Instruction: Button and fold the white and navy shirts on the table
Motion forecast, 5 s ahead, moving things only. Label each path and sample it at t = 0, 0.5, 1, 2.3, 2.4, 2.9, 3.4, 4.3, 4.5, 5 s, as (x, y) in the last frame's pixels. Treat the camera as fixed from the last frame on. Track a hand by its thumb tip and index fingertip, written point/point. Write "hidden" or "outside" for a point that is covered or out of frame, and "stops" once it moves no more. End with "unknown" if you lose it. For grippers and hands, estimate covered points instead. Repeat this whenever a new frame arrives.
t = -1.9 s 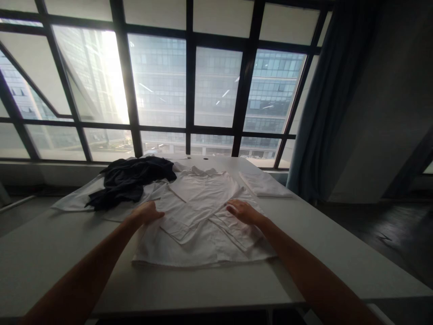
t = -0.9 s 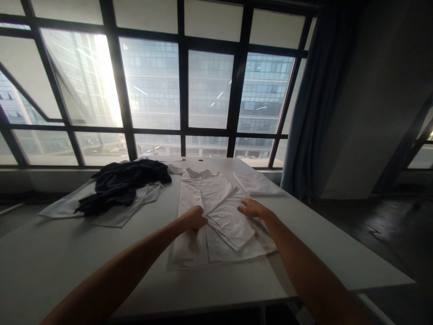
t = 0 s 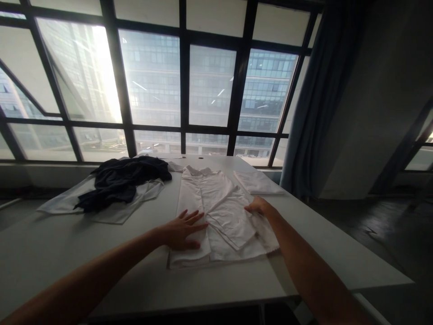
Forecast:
white button-up shirt: (216, 211) (217, 211) (208, 212) (207, 211) (206, 210) (206, 209) (206, 211) (198, 197) stops
left hand: (200, 250)/(209, 227) (196, 262)/(210, 237) (195, 233)/(200, 219) (215, 256)/(224, 250) (215, 258)/(223, 251) (210, 272)/(214, 244) (202, 250)/(201, 254) (194, 223)/(192, 227) (194, 219)/(193, 224) (193, 227)/(196, 222)
right hand: (244, 210)/(250, 206) (247, 210)/(252, 210) (222, 204)/(221, 196) (226, 237)/(222, 207) (226, 237)/(222, 208) (223, 255)/(213, 223) (220, 261)/(219, 258) (204, 219)/(206, 221) (207, 218)/(208, 220) (204, 222)/(205, 223)

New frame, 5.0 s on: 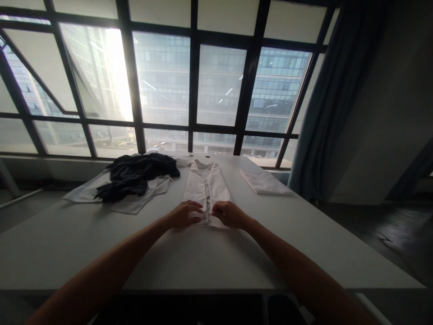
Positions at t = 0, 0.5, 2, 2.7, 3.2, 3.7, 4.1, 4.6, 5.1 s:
white button-up shirt: (207, 194) (207, 196) (211, 240) (209, 236) (207, 227) (207, 222) (207, 217) (207, 219) (207, 210)
left hand: (201, 220)/(204, 215) (200, 216)/(205, 208) (200, 218)/(202, 207) (198, 198)/(197, 192) (199, 189)/(197, 184) unknown
right hand: (211, 216)/(213, 217) (211, 215)/(211, 210) (218, 211)/(216, 205) (213, 204)/(213, 197) (210, 189)/(214, 184) (216, 183)/(219, 178) (218, 178)/(219, 174) (210, 183)/(213, 179) (208, 178)/(212, 174)

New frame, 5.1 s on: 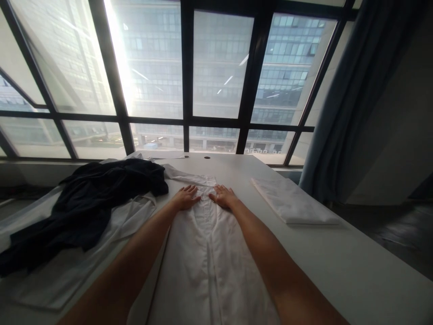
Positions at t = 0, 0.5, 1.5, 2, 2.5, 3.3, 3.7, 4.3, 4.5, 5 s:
white button-up shirt: (208, 246) (211, 247) (208, 231) (213, 240) (211, 222) (212, 239) (221, 246) (208, 220) (208, 220) (209, 233)
left hand: (200, 198)/(199, 189) (203, 212)/(200, 199) (199, 195)/(196, 187) (206, 234)/(199, 217) (204, 238)/(204, 223) (177, 263)/(184, 255) (162, 255)/(158, 256) (182, 207)/(175, 205) (182, 229)/(173, 218) (176, 250)/(175, 245)
right hand: (208, 194)/(214, 186) (211, 187)/(215, 180) (208, 186)/(214, 181) (214, 224)/(222, 211) (223, 220)/(225, 214) (249, 258)/(244, 249) (284, 264)/(268, 245) (239, 206)/(240, 215) (241, 223)/(244, 220) (248, 249)/(248, 245)

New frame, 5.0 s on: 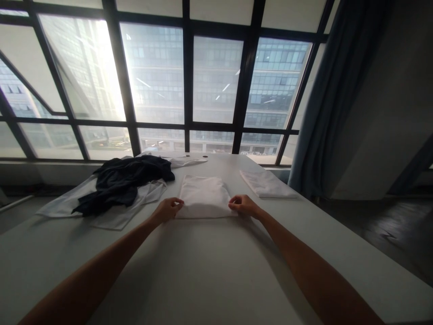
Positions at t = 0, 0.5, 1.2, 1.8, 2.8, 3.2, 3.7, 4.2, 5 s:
white button-up shirt: (205, 197) (206, 201) (204, 199) (203, 210) (220, 222) (208, 212) (213, 213) (209, 216) (232, 168)
left hand: (185, 204)/(183, 205) (189, 206)/(190, 207) (197, 215)/(201, 205) (204, 224)/(203, 210) (206, 239)/(214, 221) (201, 221)/(204, 209) (193, 222)/(200, 212) (218, 243)/(219, 224) (195, 218)/(197, 210)
right hand: (229, 205)/(230, 205) (227, 205)/(226, 202) (214, 212)/(215, 203) (215, 211)/(217, 200) (236, 196)/(239, 192) (218, 207)/(218, 200) (226, 202)/(231, 203) (226, 206)/(235, 208) (245, 149)/(247, 147)

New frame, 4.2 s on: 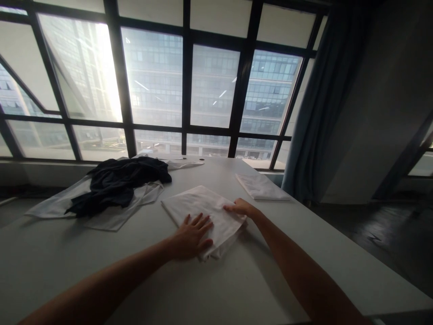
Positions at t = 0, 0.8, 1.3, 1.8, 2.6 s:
white button-up shirt: (206, 217) (229, 170) hidden hidden (265, 186)
left hand: (215, 243)/(216, 225) (192, 219)/(194, 211) (192, 219)/(194, 211) (192, 219)/(194, 211) (191, 215)/(193, 211)
right hand: (222, 208)/(231, 209) (241, 152)/(243, 150) unknown

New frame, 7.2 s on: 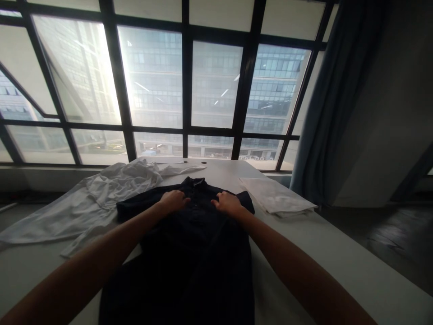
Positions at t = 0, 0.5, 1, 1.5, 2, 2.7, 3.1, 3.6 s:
navy short-sleeved shirt: (189, 248) (194, 242) (195, 236) (195, 235) (195, 244) (197, 237) (199, 251) (196, 250)
left hand: (189, 198)/(183, 198) (187, 209)/(182, 200) (144, 197)/(139, 197) (145, 182)/(145, 181) (179, 229)/(173, 214) (177, 244)/(183, 229) (177, 307)/(182, 268) (188, 285)/(179, 291)
right hand: (212, 199)/(217, 196) (214, 205)/(220, 197) (245, 200)/(248, 196) (246, 191)/(249, 186) (212, 225)/(220, 209) (224, 224)/(225, 211) (230, 255)/(235, 247) (213, 259)/(218, 254)

